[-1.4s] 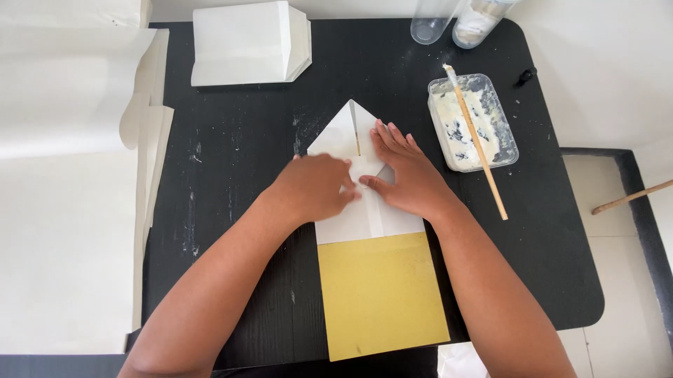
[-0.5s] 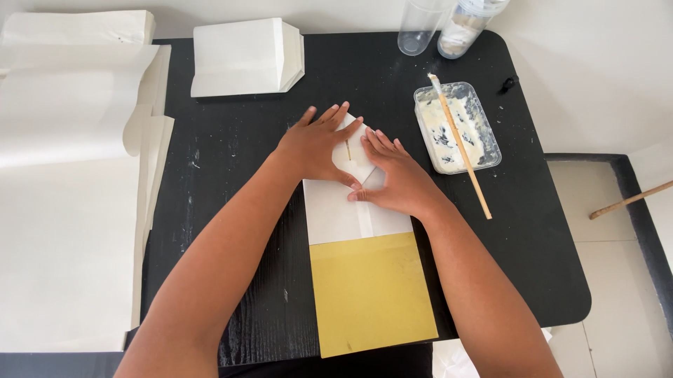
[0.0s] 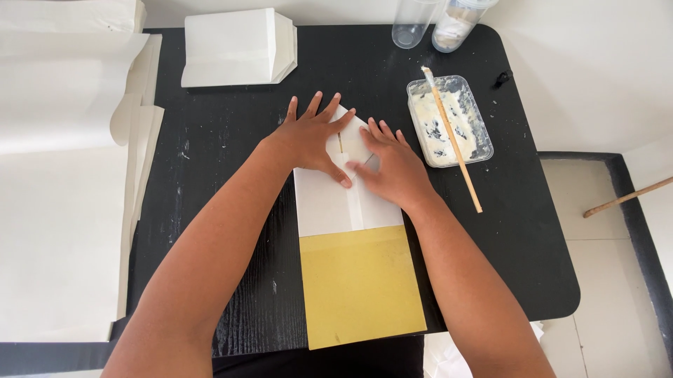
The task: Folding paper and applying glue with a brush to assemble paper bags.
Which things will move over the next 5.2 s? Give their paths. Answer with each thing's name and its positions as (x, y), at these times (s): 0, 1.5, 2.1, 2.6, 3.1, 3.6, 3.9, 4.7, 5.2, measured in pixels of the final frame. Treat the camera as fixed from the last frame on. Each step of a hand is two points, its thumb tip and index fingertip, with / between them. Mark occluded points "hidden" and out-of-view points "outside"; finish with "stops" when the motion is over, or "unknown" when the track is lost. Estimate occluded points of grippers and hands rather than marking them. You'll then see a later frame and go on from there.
white paper bag on yellow cardboard template: (351, 227) (313, 234) (313, 235) (316, 252) (319, 250) (318, 250) (309, 244) (324, 226) (334, 243)
left hand: (358, 190)/(355, 115) (296, 175)/(305, 169) (299, 183)/(306, 174) (314, 177)/(314, 171) (314, 172)/(302, 146) (314, 172)/(292, 138) (309, 151)/(282, 131) (308, 157)/(283, 124) (317, 166)/(299, 163)
right hand: (348, 164)/(360, 130) (332, 182)/(321, 176) (320, 185)/(317, 189) (326, 168)/(324, 167) (343, 159)/(345, 148) (344, 152)/(356, 148) (318, 161)/(338, 133) (331, 151)/(356, 112) (332, 152)/(362, 130)

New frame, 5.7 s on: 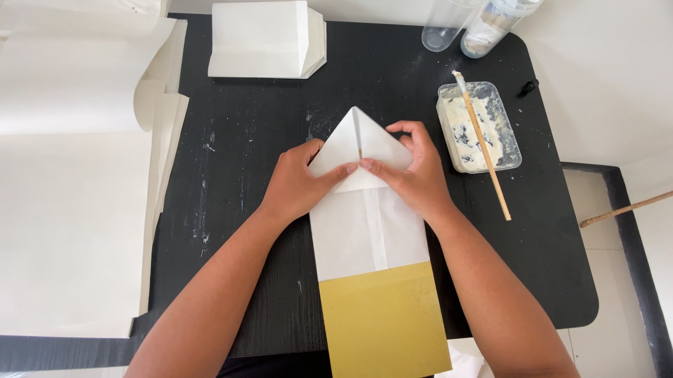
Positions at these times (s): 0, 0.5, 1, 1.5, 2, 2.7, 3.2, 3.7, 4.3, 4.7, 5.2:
white paper bag on yellow cardboard template: (372, 255) (365, 290) (370, 288) (380, 268) (377, 276) (378, 271) (377, 269) (375, 277) (384, 263) (376, 278) (381, 238)
left hand: (350, 166)/(333, 167) (341, 168)/(339, 168) (342, 176)/(344, 171) (331, 162)/(334, 160) (341, 162)/(349, 153) (347, 174)/(362, 169) (346, 181)/(349, 150) (339, 169)/(345, 171) (325, 156)/(326, 160) (342, 170)/(341, 171) (351, 176)/(346, 146)
right hand: (360, 162)/(387, 130) (329, 204)/(344, 152) (335, 199)/(349, 144) (349, 184)/(365, 132) (344, 188)/(359, 138) (349, 175)/(366, 131) (353, 168)/(368, 129) (343, 188)/(354, 141) (363, 167)/(381, 126) (343, 190)/(353, 144) (389, 137)/(415, 114)

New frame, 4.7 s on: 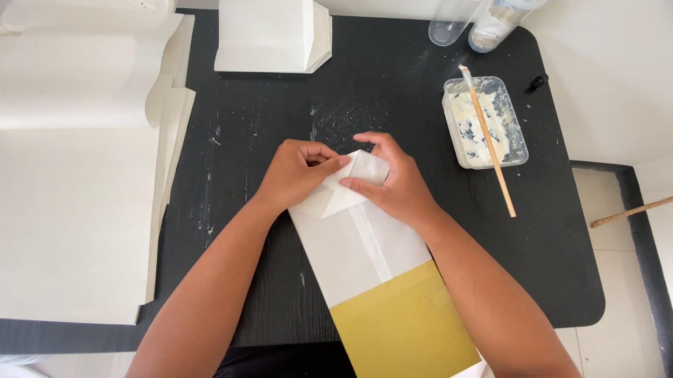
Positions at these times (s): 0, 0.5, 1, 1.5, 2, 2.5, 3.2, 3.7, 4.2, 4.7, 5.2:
white paper bag on yellow cardboard template: (376, 271) (382, 231) (349, 228) (339, 225) (341, 224) (339, 224) (337, 215) stops
long wooden glue brush: (488, 141) (488, 141) (488, 141) (488, 141) (488, 141) (461, 133) (557, 93) (582, 63) (553, 40) (550, 40) (543, 48)
clear plastic tub of glue: (485, 122) (485, 122) (485, 122) (485, 122) (462, 121) (451, 120) (440, 112) stops
left hand: (345, 163)/(344, 164) (354, 169)/(349, 139) (334, 152)/(335, 150) (336, 160)/(336, 149) (336, 158)/(339, 147) (341, 153)/(346, 151) (328, 148)/(330, 144) (320, 139)/(320, 138) (320, 140)/(322, 139) (324, 145)/(325, 140) (328, 148)/(327, 140)
right hand: (345, 183)/(356, 137) (393, 130)/(419, 107) (383, 144)/(391, 117) (511, 112)/(521, 98) (471, 129)/(477, 103) (440, 133)/(440, 111) (506, 95)/(488, 96) (479, 99)/(487, 105) (463, 108)/(469, 108) (466, 108)/(469, 112) (456, 115)/(456, 121)

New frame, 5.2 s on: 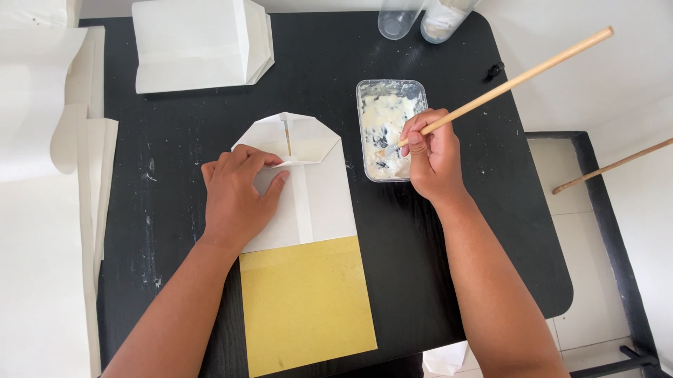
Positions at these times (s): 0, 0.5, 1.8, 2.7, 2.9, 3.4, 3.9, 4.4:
long wooden glue brush: (494, 92) (497, 104) (506, 99) (487, 110) (485, 137) (475, 135) (494, 120) (550, 86)
right hand: (413, 128)/(414, 132) (416, 127)/(414, 130) (419, 118)/(416, 121) (403, 125)/(399, 129) (401, 124)/(395, 127) (399, 125)/(392, 131) (402, 124)/(398, 126) (442, 112)/(431, 120)

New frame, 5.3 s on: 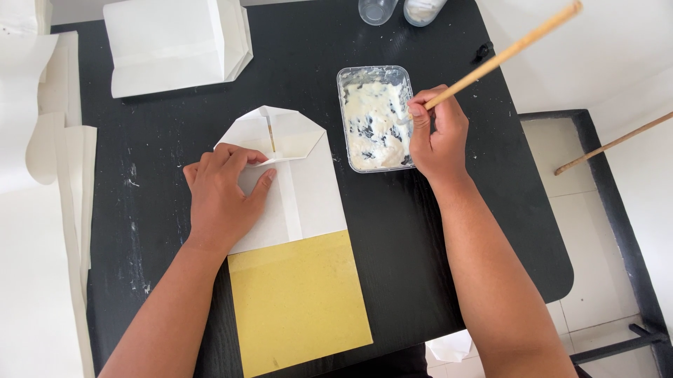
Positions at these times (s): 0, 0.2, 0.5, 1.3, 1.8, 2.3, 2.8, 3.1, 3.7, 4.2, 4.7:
white paper bag on yellow cardboard template: (289, 237) (289, 238) (289, 238) (288, 238) (288, 238) (289, 237) (293, 252) (295, 252) (295, 254) (302, 258) (304, 259)
long wooden glue brush: (487, 66) (486, 67) (491, 73) (471, 92) (461, 81) (464, 75) (455, 91) (484, 81) (458, 96) (395, 117) (389, 125)
clear plastic tub of glue: (376, 119) (376, 119) (376, 119) (376, 119) (376, 119) (376, 119) (376, 119) (374, 105) (375, 99) stops
left hand: (268, 172)/(263, 163) (269, 172)/(263, 163) (269, 172)/(263, 163) (270, 174)/(263, 163) (269, 172)/(263, 163) (265, 168)/(266, 164) (295, 185)/(297, 172) (307, 198)/(306, 189) (308, 191)/(274, 148) (322, 200)/(273, 143) (324, 201)/(269, 141)
right hand: (417, 99)/(410, 105) (414, 105)/(406, 112) (399, 118)/(391, 121) (371, 130)/(373, 131) (374, 129)/(373, 137) (403, 112)/(398, 122) (410, 107)/(400, 113) (404, 107)/(399, 110) (387, 119)/(379, 123) (322, 164)/(325, 157) (316, 168)/(319, 163)

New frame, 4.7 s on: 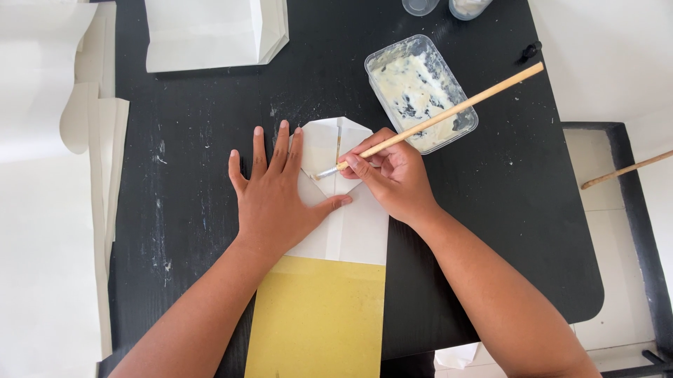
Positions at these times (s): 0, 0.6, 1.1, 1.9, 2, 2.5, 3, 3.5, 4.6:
long wooden glue brush: (429, 123) (443, 128) (442, 150) (451, 135) (462, 142) (440, 143) (457, 133) (456, 122) (456, 96)
left hand: (349, 196)/(299, 130) (349, 197)/(300, 130) (349, 199)/(299, 129) (351, 204)/(298, 128) (351, 205)/(297, 129) (350, 215)/(299, 130) (342, 214)/(329, 175) (334, 214)/(326, 181) (336, 215)/(333, 185)
right hand: (347, 162)/(350, 156) (348, 168)/(351, 163) (346, 178)/(345, 171) (358, 183)/(361, 180) (357, 176)/(361, 172) (353, 186)/(355, 186) (362, 180)/(368, 177) (368, 175)/(374, 167) (379, 153)/(383, 143)

